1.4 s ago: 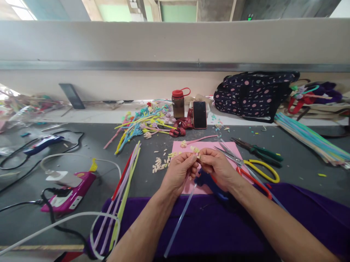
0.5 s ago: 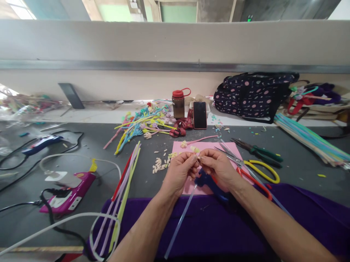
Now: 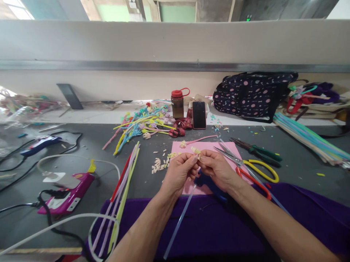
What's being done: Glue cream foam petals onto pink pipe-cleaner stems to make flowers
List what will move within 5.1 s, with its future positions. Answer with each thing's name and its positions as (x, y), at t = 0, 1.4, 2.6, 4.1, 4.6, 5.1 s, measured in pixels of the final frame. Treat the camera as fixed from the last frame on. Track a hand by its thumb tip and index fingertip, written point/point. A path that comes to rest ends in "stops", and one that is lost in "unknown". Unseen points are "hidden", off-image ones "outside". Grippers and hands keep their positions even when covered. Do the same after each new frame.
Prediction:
blue hot glue gun: (206, 181) (206, 181) (206, 181) (221, 158) (214, 166) (209, 168)
cream foam flower on pink pipe-cleaner stem: (195, 155) (196, 155) (194, 154) (177, 147) stops
cream foam petal: (198, 157) (198, 158) (197, 159) hidden (180, 150) (181, 152)
left hand: (197, 157)/(196, 163) (198, 157)/(197, 164) (197, 157)/(195, 165) (177, 153)/(179, 157) stops
right hand: (199, 159)/(203, 164) (201, 159)/(200, 161) (199, 161)/(199, 162) (221, 166)/(207, 163) (214, 178)/(203, 173) (208, 179)/(203, 182)

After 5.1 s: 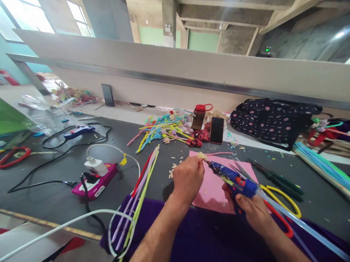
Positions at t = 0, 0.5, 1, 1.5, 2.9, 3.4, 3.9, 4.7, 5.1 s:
blue hot glue gun: (235, 182) (233, 181) (231, 182) (232, 181) (235, 182) (216, 185) (226, 195) stops
cream foam flower on pink pipe-cleaner stem: (201, 157) (201, 157) (201, 157) (201, 158) (200, 157) (198, 155) (218, 168) (221, 174) (222, 184)
cream foam petal: (203, 161) (203, 161) (204, 162) (204, 161) (204, 162) (212, 169) (222, 178) (235, 178) (226, 183)
left hand: (199, 163)/(199, 165) (199, 163)/(200, 166) (200, 163)/(200, 166) (200, 163)/(200, 166) (199, 164)/(200, 166) (199, 161)/(199, 165) (222, 173)/(217, 180) (219, 178)/(219, 185) (217, 184)/(219, 193)
right hand: (233, 193)/(224, 196) (231, 194)/(223, 193) (229, 193)/(221, 191) (229, 192)/(221, 191) (233, 195)/(225, 192) (221, 192)/(222, 188) (227, 185)/(225, 181) (241, 180)/(237, 181) (232, 183)/(229, 184)

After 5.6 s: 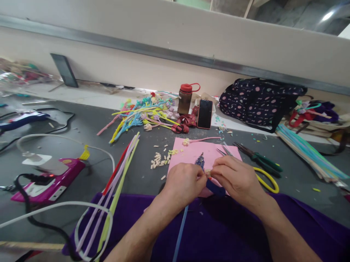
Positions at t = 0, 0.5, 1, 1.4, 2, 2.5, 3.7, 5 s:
cream foam flower on pink pipe-cleaner stem: (207, 173) (207, 173) (207, 174) (208, 173) (209, 174) (210, 171) (221, 181) (210, 163)
left hand: (204, 175)/(204, 183) (205, 174)/(202, 183) (206, 174)/(203, 181) (206, 176)/(202, 182) (207, 177)/(201, 183) (207, 173)/(205, 180) (219, 187)/(211, 192) (217, 172)/(218, 175)
right hand: (214, 174)/(211, 175) (213, 174)/(212, 175) (213, 173)/(212, 175) (213, 174)/(214, 176) (214, 173)/(214, 176) (226, 168)/(219, 165) (228, 210)/(216, 172) (206, 179)/(203, 185)

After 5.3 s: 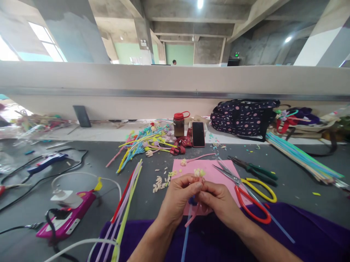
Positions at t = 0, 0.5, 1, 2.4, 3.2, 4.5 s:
cream foam flower on pink pipe-cleaner stem: (199, 178) (202, 179) (189, 169) (217, 190) (190, 171) (195, 171)
left hand: (202, 183)/(203, 188) (206, 186)/(204, 191) (192, 176)/(191, 179) (217, 202)/(217, 201) (193, 175)/(192, 179) (200, 175)/(199, 180)
right hand: (198, 193)/(197, 199) (205, 187)/(205, 185) (211, 181)/(212, 189) (164, 204)/(165, 206) (206, 175)/(205, 172) (204, 178)/(203, 180)

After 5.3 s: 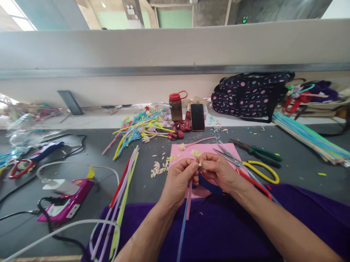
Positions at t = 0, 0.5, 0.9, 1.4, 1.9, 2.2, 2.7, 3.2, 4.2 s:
blue hot glue gun: (203, 182) (203, 182) (203, 182) (203, 182) (203, 182) (203, 182) (196, 178) (218, 154) (214, 168)
cream foam flower on pink pipe-cleaner stem: (195, 158) (193, 158) (196, 158) (195, 158) (195, 159) (192, 157) (181, 152) (171, 149) (176, 151)
cream foam petal: (199, 164) (198, 163) (200, 165) (198, 163) (198, 164) (196, 162) hidden hidden (180, 155)
left hand: (199, 163)/(198, 170) (198, 163)/(196, 169) (200, 164)/(198, 171) (199, 163)/(196, 169) (199, 163)/(196, 169) (196, 161)/(194, 170) (186, 158)/(185, 166) (176, 154)/(176, 161) (178, 158)/(180, 162)
right hand: (201, 165)/(201, 167) (201, 163)/(202, 165) (201, 165)/(202, 168) (200, 163)/(202, 166) (199, 163)/(202, 168) (204, 158)/(200, 158) (203, 191)/(207, 179) (215, 157)/(206, 157) (211, 183)/(208, 190)

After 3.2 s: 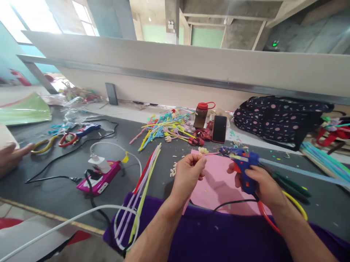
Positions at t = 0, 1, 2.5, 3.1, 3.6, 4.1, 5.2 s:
blue hot glue gun: (246, 169) (242, 182) (238, 182) (235, 181) (236, 181) hidden (230, 193)
cream foam flower on pink pipe-cleaner stem: (202, 153) (205, 155) (204, 156) (204, 156) (204, 156) (200, 152) (227, 173)
cream foam petal: hidden (208, 160) (208, 161) (208, 161) (208, 161) hidden (230, 182)
left hand: (207, 159)/(204, 165) (207, 162)/(206, 167) (205, 162)/(206, 168) (205, 162)/(205, 167) (206, 162)/(205, 167) (203, 159)/(201, 164) (231, 178)/(224, 186)
right hand: (243, 170)/(232, 169) (240, 195)/(232, 201) (235, 197)/(228, 193) (234, 197)/(230, 198) (234, 195)/(229, 194) unknown

